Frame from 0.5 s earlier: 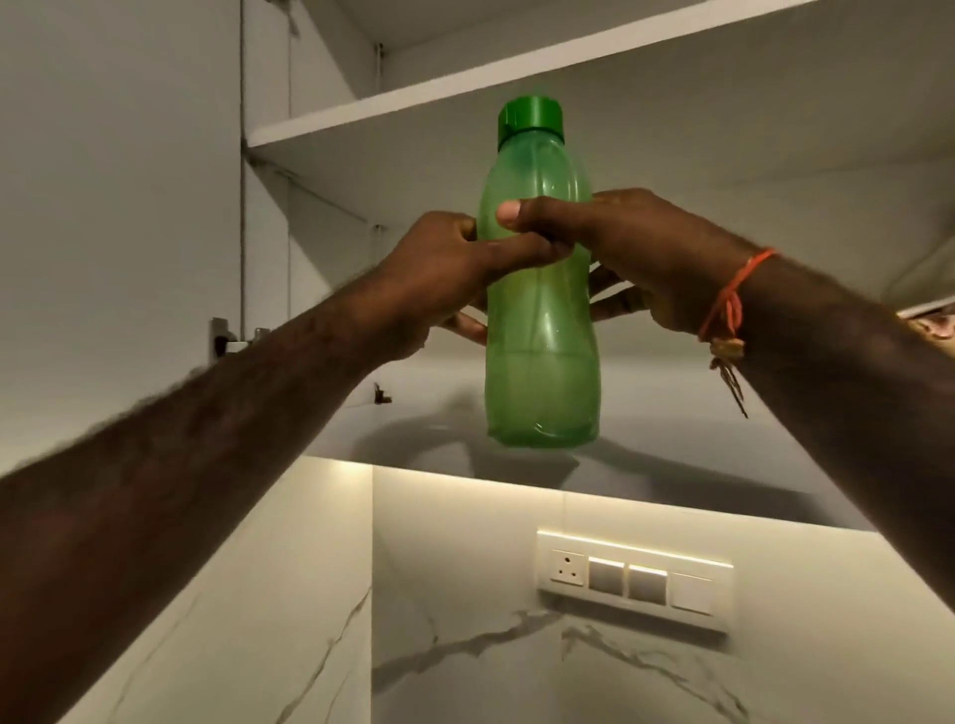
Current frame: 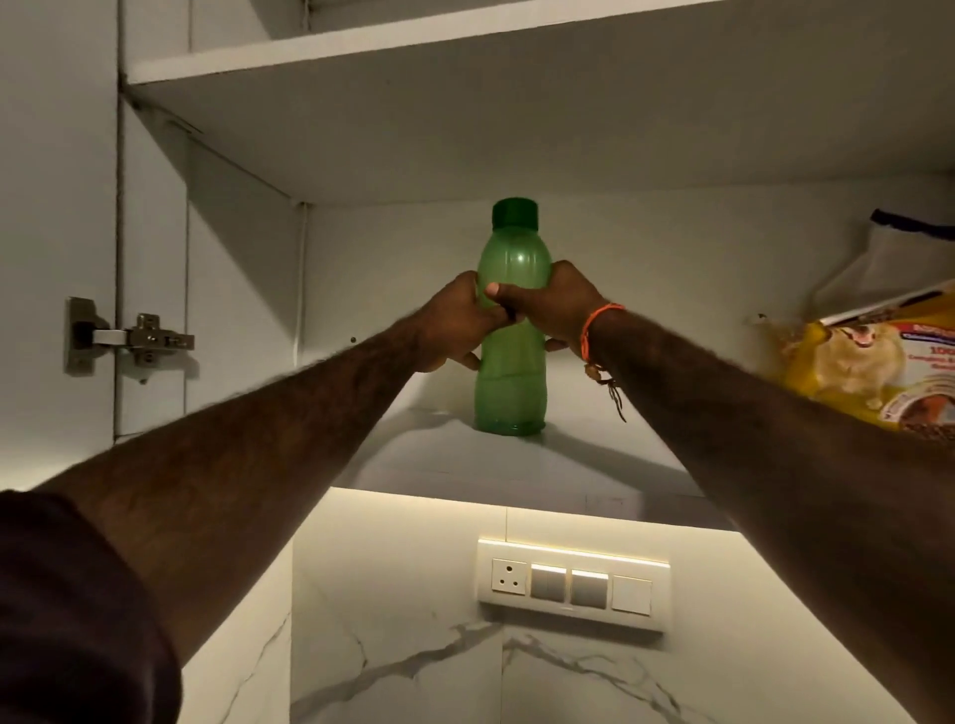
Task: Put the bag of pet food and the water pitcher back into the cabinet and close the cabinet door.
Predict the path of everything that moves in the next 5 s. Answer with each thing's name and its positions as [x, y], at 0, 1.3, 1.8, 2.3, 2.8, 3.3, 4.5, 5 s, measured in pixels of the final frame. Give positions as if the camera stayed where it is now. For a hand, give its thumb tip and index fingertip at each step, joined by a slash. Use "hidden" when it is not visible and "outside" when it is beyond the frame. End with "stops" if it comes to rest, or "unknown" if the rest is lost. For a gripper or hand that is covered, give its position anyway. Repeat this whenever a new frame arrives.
cabinet door with task sheet: hidden hidden hidden hidden hidden hidden outside [841, 184]
left hand: [525, 314]/[509, 296] outside unknown
right hand: [481, 286]/[518, 291] outside unknown

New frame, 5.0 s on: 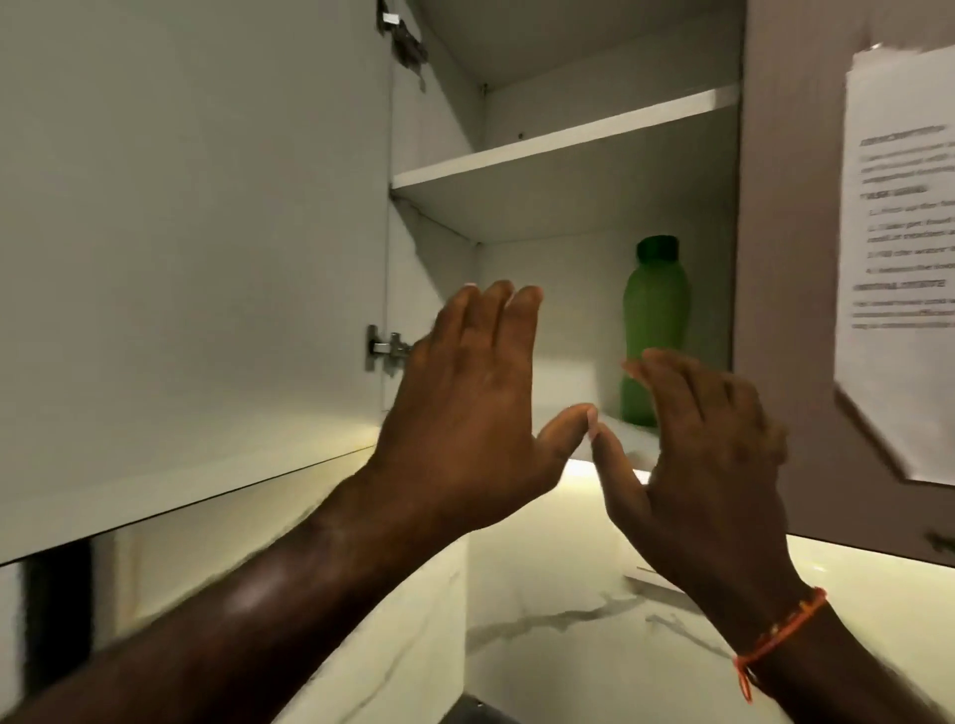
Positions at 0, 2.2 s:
cabinet door with WS 19 label: [187, 246] [530, 242]
left hand: [594, 395]/[531, 262] [690, 349]/[641, 233]
right hand: [599, 430]/[632, 371] [635, 535]/[688, 433]

